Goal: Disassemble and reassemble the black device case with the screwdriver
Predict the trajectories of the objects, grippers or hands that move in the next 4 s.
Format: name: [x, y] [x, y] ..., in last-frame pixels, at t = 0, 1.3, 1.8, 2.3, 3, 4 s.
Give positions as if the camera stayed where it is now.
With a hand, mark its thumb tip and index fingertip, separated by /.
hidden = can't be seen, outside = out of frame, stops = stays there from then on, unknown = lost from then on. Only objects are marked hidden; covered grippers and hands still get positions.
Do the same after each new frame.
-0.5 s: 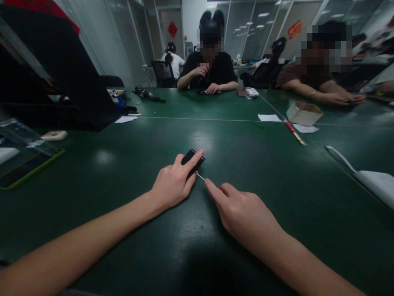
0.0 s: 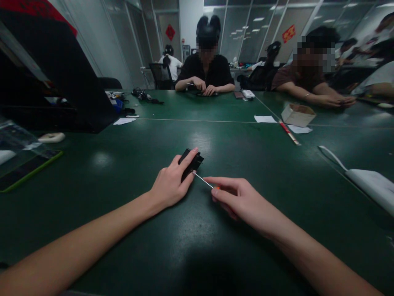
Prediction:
black handheld device body: [190, 164] [183, 163] [180, 161] [180, 162] [180, 165] [178, 165]
orange and black screwdriver: [219, 192] [217, 179] [210, 187] [205, 195] [199, 197] [212, 190]
left hand: [193, 171]/[196, 148] [183, 154]/[193, 157] [181, 153]/[184, 154] unknown
right hand: [211, 190]/[201, 179] [216, 185]/[209, 175] [215, 194]/[204, 183] [201, 197]/[194, 192] [196, 194]/[192, 199] [207, 190]/[200, 187]

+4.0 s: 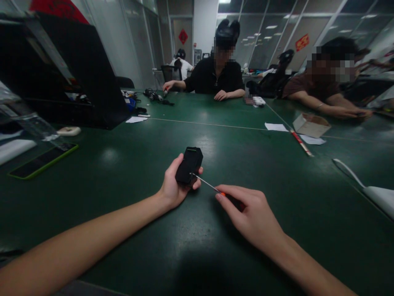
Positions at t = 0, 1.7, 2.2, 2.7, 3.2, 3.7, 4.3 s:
black handheld device body: [189, 167] [195, 172] [195, 174] [195, 173] [201, 172] [202, 171] [199, 173]
flat black back cover: [189, 167] [197, 173] [195, 175] [196, 173] [211, 173] [218, 179] [221, 183]
orange and black screwdriver: [223, 195] [213, 190] [214, 188] [225, 178] hidden hidden hidden
left hand: [183, 153]/[201, 160] [184, 163]/[191, 159] [185, 162]/[198, 162] [189, 162]/[195, 157] [212, 175]/[206, 158] [214, 179]/[201, 156] [204, 166]/[211, 165]
right hand: [218, 195]/[211, 191] [213, 194]/[204, 178] [211, 189]/[204, 175] [224, 183]/[218, 171] [205, 195]/[213, 169] [210, 193]/[212, 174] [220, 182]/[220, 168]

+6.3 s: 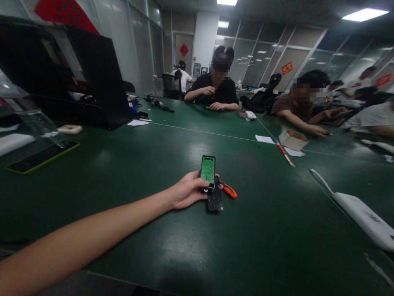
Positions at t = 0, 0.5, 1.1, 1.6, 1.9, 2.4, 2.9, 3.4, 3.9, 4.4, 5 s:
black handheld device body: [207, 172] [208, 171] [206, 170] [206, 169] [218, 184] [212, 186] [209, 187] [212, 181] [211, 181] [212, 184] [210, 178]
flat black back cover: [215, 198] [215, 198] [221, 193] [225, 188] [223, 197] [220, 214] [226, 214] [233, 213] [232, 212] [231, 208] [234, 196]
left hand: [210, 185]/[217, 174] [213, 187]/[217, 173] [210, 180]/[214, 167] [213, 178]/[212, 168] [210, 189]/[215, 170] [202, 192]/[208, 177] [207, 203]/[203, 173] [209, 190]/[208, 168] [212, 191]/[207, 172] [215, 194]/[217, 176] [214, 173]/[218, 181]

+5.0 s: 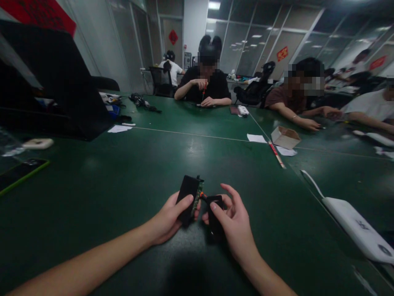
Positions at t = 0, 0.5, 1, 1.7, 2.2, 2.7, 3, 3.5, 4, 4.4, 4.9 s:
black handheld device body: [190, 200] [191, 200] [201, 215] [197, 222] [201, 216] [200, 224] [198, 227] [205, 226] [208, 232] [205, 230] [207, 211]
flat black back cover: [216, 218] [220, 219] [213, 217] [207, 227] [205, 215] [202, 226] [200, 229] [206, 227] [208, 232] [205, 229] [207, 210]
left hand: [193, 195]/[200, 200] [192, 191]/[204, 196] [212, 218]/[207, 196] [207, 255]/[213, 231] [201, 223]/[207, 210] [203, 225]/[210, 216] [206, 225]/[214, 216] [206, 231]/[217, 217] [204, 238]/[218, 227] [202, 232]/[212, 228] [214, 220]/[218, 213]
right hand: [211, 203]/[217, 189] [224, 195]/[212, 187] [214, 199]/[209, 187] [205, 217]/[197, 193] [209, 202]/[207, 189] [209, 217]/[205, 199] [217, 207]/[205, 206] [221, 202]/[211, 204] [220, 201]/[210, 207] [215, 202]/[207, 205] [222, 187]/[213, 192]

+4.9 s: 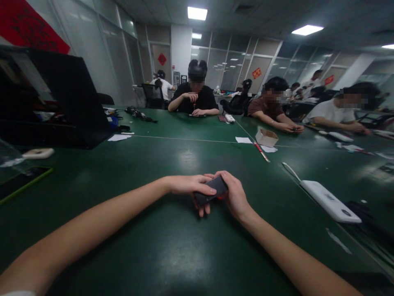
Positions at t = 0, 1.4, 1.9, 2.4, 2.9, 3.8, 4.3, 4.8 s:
black handheld device body: [211, 192] [199, 225] [196, 223] [184, 202] [185, 197] [183, 189] [183, 188] [180, 186]
flat black back cover: [211, 191] [200, 225] [197, 223] [184, 202] [185, 197] [185, 189] [185, 188] [183, 186]
orange and black screwdriver: [202, 185] [202, 185] [202, 185] [205, 189] [201, 191] [222, 200] [219, 205] [217, 197]
left hand: [218, 194]/[219, 193] [211, 224]/[211, 218] [207, 219]/[208, 211] [186, 191]/[194, 200] [190, 193]/[193, 195] [195, 204]/[189, 187] [194, 203]/[188, 186] [190, 199]/[184, 195]
right hand: [221, 171]/[214, 178] [204, 196]/[195, 206] [206, 193]/[193, 198] [208, 193]/[206, 185] [203, 195]/[201, 186] [236, 201]/[247, 189] [232, 207]/[242, 196] [229, 198]/[238, 190]

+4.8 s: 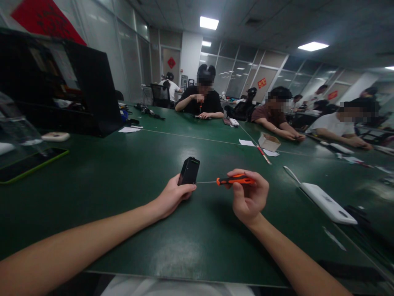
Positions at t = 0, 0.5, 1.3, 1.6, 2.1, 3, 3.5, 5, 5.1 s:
black handheld device body: [188, 174] [182, 169] [181, 167] [181, 169] [183, 170] [187, 172] [187, 171] [184, 173] [183, 172]
orange and black screwdriver: [225, 181] [217, 181] [209, 194] [206, 191] [208, 191] [209, 191] [209, 191] [210, 187] [209, 186]
left hand: [197, 186]/[191, 183] [191, 179]/[185, 172] [184, 177]/[177, 156] [184, 179]/[179, 159] unknown
right hand: [235, 183]/[245, 174] [223, 181]/[219, 181] [208, 187]/[196, 189] [205, 196]/[197, 188] [206, 185]/[199, 190] [206, 186]/[199, 179] [206, 186]/[199, 179] [212, 193]/[200, 183] [210, 191]/[200, 181]

